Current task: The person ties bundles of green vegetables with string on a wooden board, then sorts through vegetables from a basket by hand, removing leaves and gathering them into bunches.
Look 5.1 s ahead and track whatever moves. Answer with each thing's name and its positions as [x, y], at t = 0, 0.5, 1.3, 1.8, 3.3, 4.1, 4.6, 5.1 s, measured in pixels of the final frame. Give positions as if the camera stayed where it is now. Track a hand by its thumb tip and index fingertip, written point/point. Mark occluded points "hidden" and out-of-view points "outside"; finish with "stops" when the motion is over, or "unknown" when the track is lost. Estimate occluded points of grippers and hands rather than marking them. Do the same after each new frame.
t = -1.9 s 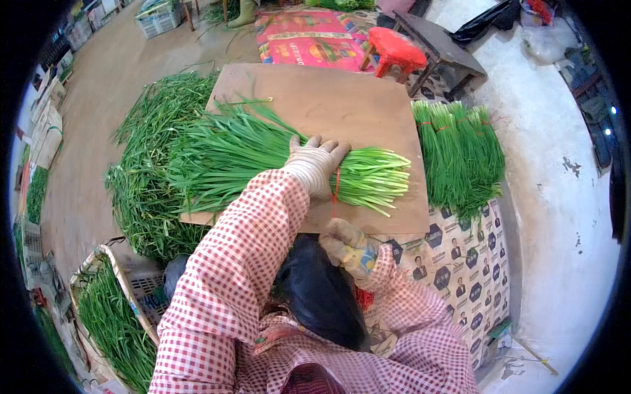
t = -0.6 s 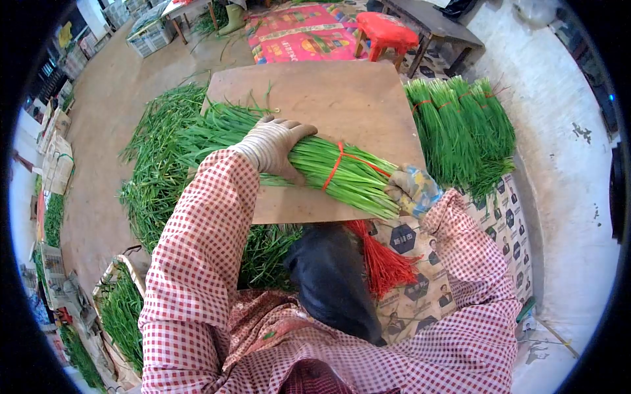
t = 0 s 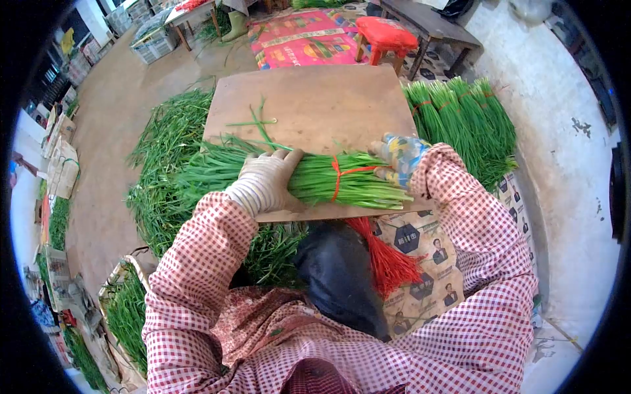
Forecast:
tied bundle of green chives: [294, 178] [291, 166] [299, 161] [310, 156] [419, 119] [456, 248] [466, 277] [470, 288]
red string loop: [342, 173] [353, 169] [350, 173] [337, 193] [427, 142] [441, 234] [475, 245] [491, 252]
left hand: [300, 206]/[297, 151] [338, 187]/[330, 129] [342, 177]/[333, 127] [338, 193]/[339, 130] [447, 137]/[430, 65] [448, 210]/[465, 201] [477, 234]/[459, 209] [412, 205]/[428, 179]
right hand: [382, 173]/[374, 148] [388, 198]/[387, 183] [341, 200]/[340, 203] [331, 223]/[329, 222] [470, 204]/[501, 178] [505, 291]/[517, 249] [453, 304]/[483, 270] [476, 282]/[491, 276]

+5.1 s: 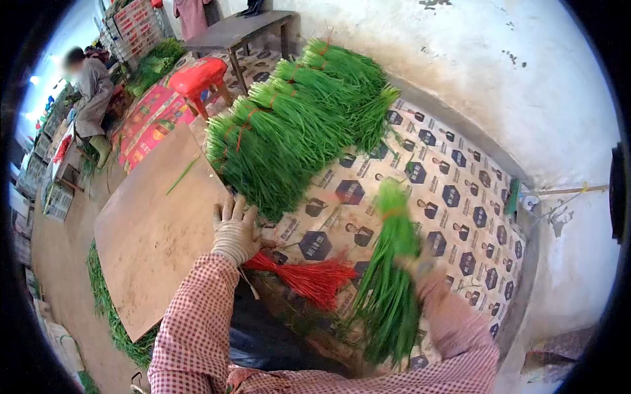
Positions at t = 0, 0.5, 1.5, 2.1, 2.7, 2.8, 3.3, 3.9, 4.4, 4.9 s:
single red string: hidden hidden hidden [194, 197] [154, 237] [162, 251] hidden hidden hidden hidden
left hand: [255, 239]/[252, 205] [255, 238]/[256, 211] [268, 239]/[259, 207] [139, 353]/[125, 342] outside outside outside outside outside outside
right hand: [392, 258]/[415, 233] [353, 241]/[365, 226] [233, 234]/[239, 217] [143, 190]/[149, 183] [177, 277]/[159, 255] [164, 262]/[147, 240] [127, 314]/[118, 311] outside outside outside

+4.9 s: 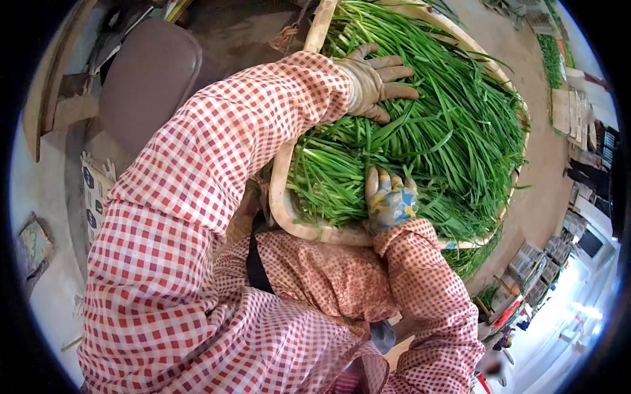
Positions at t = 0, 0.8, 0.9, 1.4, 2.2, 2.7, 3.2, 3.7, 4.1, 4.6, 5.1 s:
loose bunch of green chives: hidden hidden hidden hidden [427, 54] [427, 53] [427, 69] [430, 74] [450, 68] [489, 97] [529, 241]
left hand: [382, 116]/[411, 91] [320, 121]/[331, 84] [310, 140]/[315, 106] [403, 161]/[405, 110] [389, 170]/[394, 128] [390, 169]/[392, 129] [389, 171]/[392, 131] [391, 169]/[393, 127] [421, 26]/[393, 6] outside/[439, 17] [547, 296]/[560, 196]
right hand: [374, 191]/[374, 166] [375, 216]/[380, 164] [375, 220]/[378, 167] [464, 175]/[485, 136] [399, 70]/[416, 25] [401, 69]/[403, 35] [390, 84]/[411, 44] [393, 82]/[407, 49] [421, 73]/[442, 48] [452, 143]/[512, 75] [505, 240]/[524, 230]

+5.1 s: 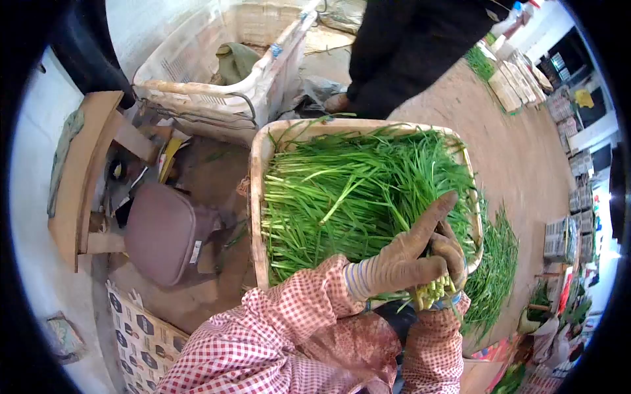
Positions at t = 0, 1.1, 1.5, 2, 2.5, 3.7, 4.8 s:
loose bunch of green chives: [429, 246] [518, 335] [513, 390] [467, 372] outside [498, 380] [488, 350]
left hand: [443, 276]/[445, 194] [368, 181]/[363, 164] outside/[456, 391] [482, 359]/[476, 373] outside [492, 391]/[494, 381] [505, 346]/[503, 345]
right hand: [417, 258]/[434, 240] [531, 382]/[540, 375] [508, 389]/[518, 390] outside outside [512, 380]/[523, 359] outside

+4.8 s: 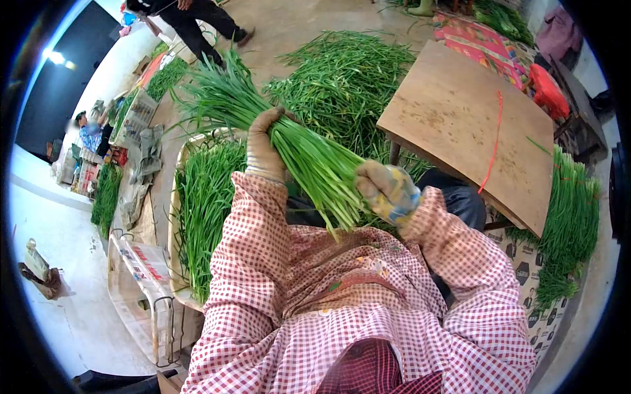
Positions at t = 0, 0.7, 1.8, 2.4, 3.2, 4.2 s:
loose bunch of green chives: [281, 138] [276, 137] [284, 148] [256, 177] [261, 183] [261, 185]
left hand: [277, 110]/[282, 111] [257, 112]/[259, 109] [234, 134]/[242, 127] [205, 168]/[207, 144] [219, 172]/[220, 148] [223, 169]/[225, 146]
right hand: [355, 185]/[356, 176] [358, 177]/[358, 152] [353, 205]/[350, 186] [350, 205]/[341, 194] [318, 213]/[314, 181] [347, 151]/[339, 153]

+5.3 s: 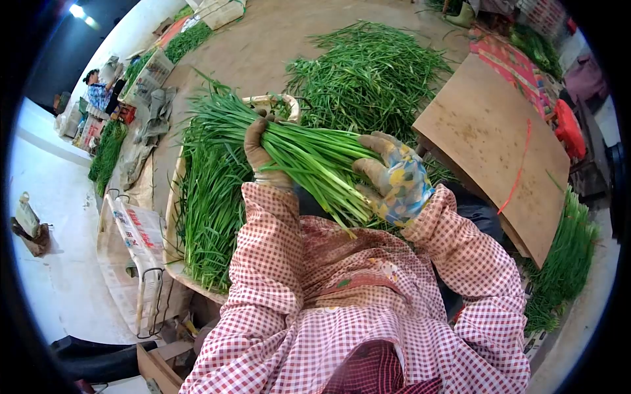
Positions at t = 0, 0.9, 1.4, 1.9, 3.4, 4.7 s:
loose bunch of green chives: [281, 146] [263, 141] [266, 140] [279, 132] [266, 156] [332, 47]
left hand: [260, 121]/[263, 112] [226, 129]/[226, 106] [235, 123]/[237, 109] [269, 111]/[276, 109] [234, 138]/[240, 119] [333, 27]/[355, 31]
right hand: [367, 187]/[359, 160] [348, 182]/[347, 176] [368, 185]/[373, 179] [347, 168]/[343, 151] [371, 199]/[392, 132] [415, 133]/[428, 84]

